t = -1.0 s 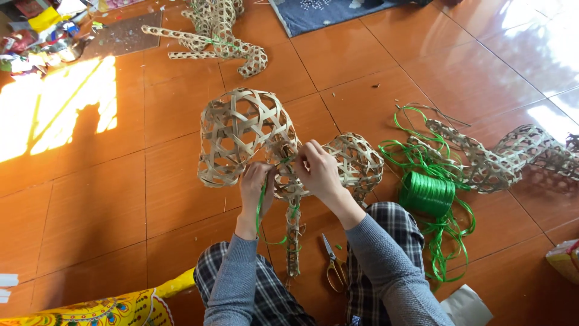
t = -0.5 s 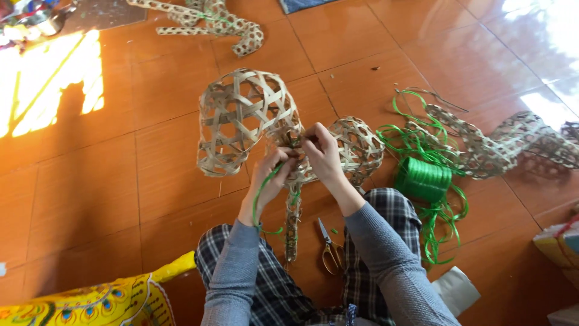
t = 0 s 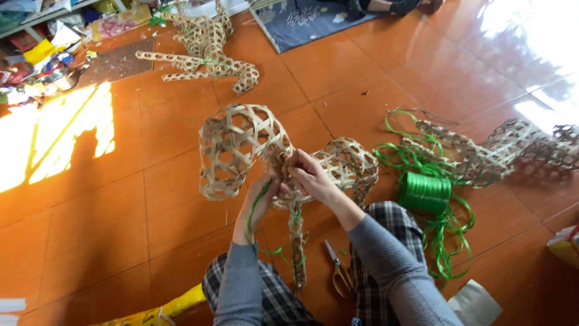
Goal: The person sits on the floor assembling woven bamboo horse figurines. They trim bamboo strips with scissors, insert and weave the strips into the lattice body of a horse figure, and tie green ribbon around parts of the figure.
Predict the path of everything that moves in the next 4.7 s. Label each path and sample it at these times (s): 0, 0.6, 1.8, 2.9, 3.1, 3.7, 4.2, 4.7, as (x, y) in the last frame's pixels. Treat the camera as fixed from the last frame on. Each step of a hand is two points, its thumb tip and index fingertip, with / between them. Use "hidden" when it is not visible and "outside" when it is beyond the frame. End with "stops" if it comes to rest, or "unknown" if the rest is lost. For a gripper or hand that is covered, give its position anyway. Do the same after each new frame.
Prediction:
short piece of green ribbon: (252, 208) (274, 217) (272, 223) (261, 204) (256, 198) (262, 208) (283, 195) (294, 192)
left hand: (286, 177)/(291, 188) (288, 178)/(288, 175) (279, 175)/(278, 167) (277, 178)/(271, 183) (281, 182)/(279, 180) (277, 182)/(278, 192) stops
right hand: (290, 169)/(288, 167) (295, 178)/(286, 171) (291, 180)/(287, 180) (286, 180)/(282, 178) (282, 179)/(279, 177) (295, 164)/(292, 159) (301, 185)/(305, 187) (290, 214)/(296, 221)

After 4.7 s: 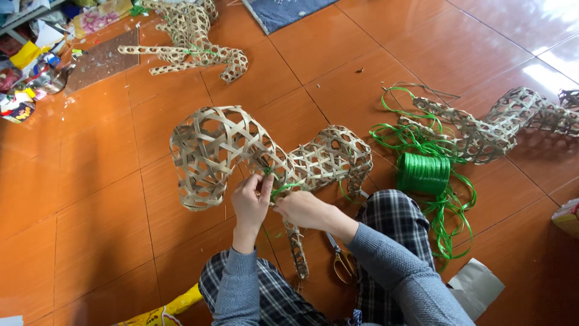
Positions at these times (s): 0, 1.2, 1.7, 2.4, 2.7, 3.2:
right hand: (280, 210)/(287, 217) (278, 219)/(285, 226) (278, 220)/(286, 227) (290, 189)/(284, 188) (385, 114)/(394, 87) (404, 122)/(445, 92)

